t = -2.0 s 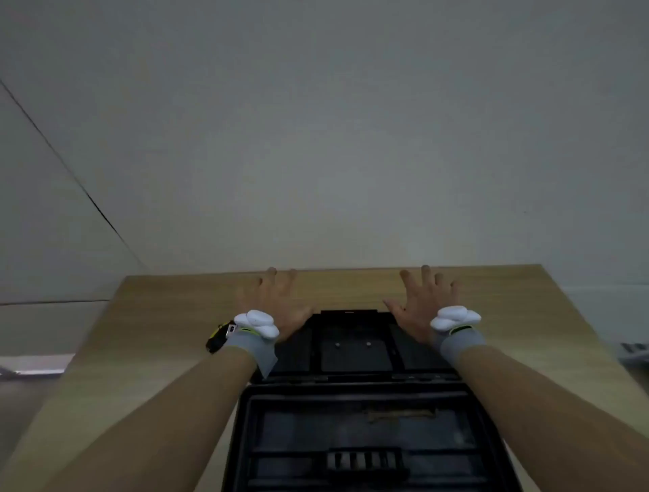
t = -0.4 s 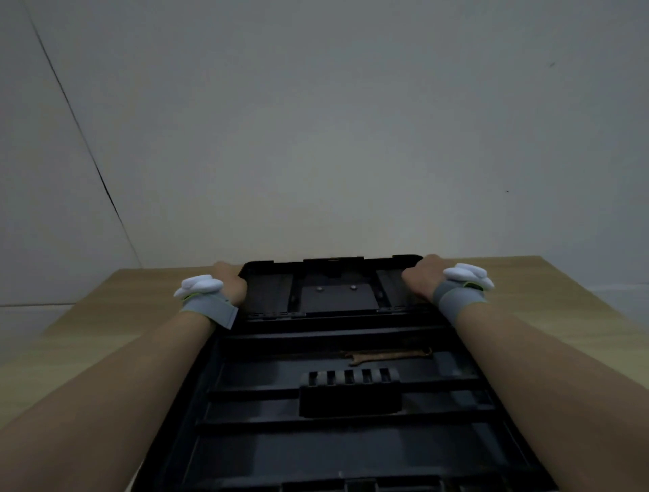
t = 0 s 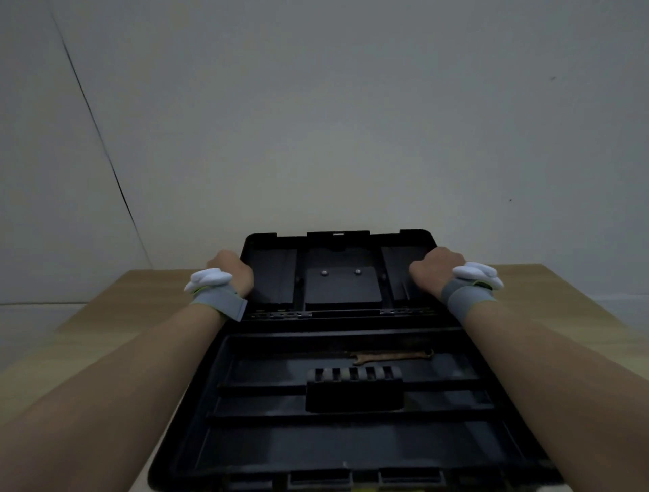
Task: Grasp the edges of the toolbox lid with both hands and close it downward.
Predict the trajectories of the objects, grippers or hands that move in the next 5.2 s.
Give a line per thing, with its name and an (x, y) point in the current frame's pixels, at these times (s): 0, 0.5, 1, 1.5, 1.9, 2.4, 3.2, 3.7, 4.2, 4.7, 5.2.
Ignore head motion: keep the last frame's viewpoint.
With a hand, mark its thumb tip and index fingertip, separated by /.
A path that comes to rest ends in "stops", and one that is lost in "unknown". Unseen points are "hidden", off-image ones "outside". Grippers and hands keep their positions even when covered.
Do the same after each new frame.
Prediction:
black and yellow toolbox: (347, 365) (348, 357) (348, 355) (346, 353) (346, 355) (349, 364) (355, 389) (358, 404) (360, 433) (367, 476) outside
left hand: (235, 267)/(238, 272) (240, 244)/(231, 257) (245, 228)/(226, 245) (246, 209)/(237, 217) (239, 192)/(225, 207) (234, 181)/(212, 189) (242, 180)/(230, 182) (254, 191)/(226, 197) (250, 215)/(215, 217) (245, 247)/(212, 243) (238, 301)/(205, 285)
right hand: (420, 266)/(430, 277) (426, 249)/(435, 262) (430, 238)/(445, 244) (434, 217)/(451, 227) (444, 187)/(461, 200) (458, 175)/(469, 171) (461, 172)/(470, 176) (466, 177)/(491, 187) (477, 198)/(490, 208) (489, 231)/(502, 229) (498, 273)/(517, 267)

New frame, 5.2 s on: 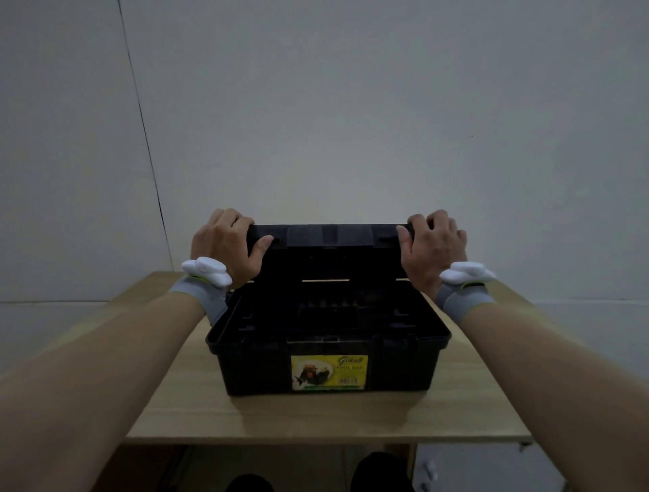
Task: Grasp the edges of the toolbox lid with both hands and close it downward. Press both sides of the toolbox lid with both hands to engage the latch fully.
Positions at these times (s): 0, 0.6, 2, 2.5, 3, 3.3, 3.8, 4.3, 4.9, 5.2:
black and yellow toolbox: (329, 311) (329, 319) (332, 333) (333, 333) (332, 334) (332, 334) (332, 334) (333, 331) (331, 325) (329, 320)
left hand: (266, 236)/(247, 233) (263, 258)/(245, 248) (266, 300)/(245, 282) (267, 312)/(246, 294) (268, 324)/(247, 305) (268, 328)/(248, 308) (267, 330)/(248, 310) (268, 311)/(254, 305) (269, 307)/(254, 298) (268, 302)/(254, 294)
right hand: (402, 227)/(417, 229) (404, 247)/(421, 243) (409, 286)/(425, 275) (410, 299)/(426, 288) (407, 307)/(424, 296) (406, 310)/(425, 300) (405, 312)/(423, 303) (398, 307)/(412, 292) (395, 306)/(410, 292) (391, 301)/(406, 289)

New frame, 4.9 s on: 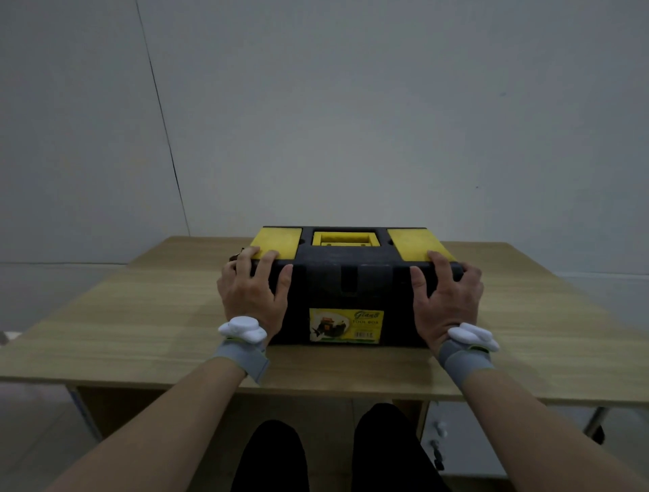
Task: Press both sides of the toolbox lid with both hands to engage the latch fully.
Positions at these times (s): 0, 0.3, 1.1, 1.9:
black and yellow toolbox: (348, 285) (346, 280) (341, 264) (339, 252)
left hand: (286, 265)/(270, 257) (285, 262)/(270, 253) (285, 248)/(273, 241) (286, 239)/(275, 233)
right hand: (414, 268)/(431, 255) (410, 263)/(426, 253) (400, 250)/(415, 241) (392, 240)/(408, 232)

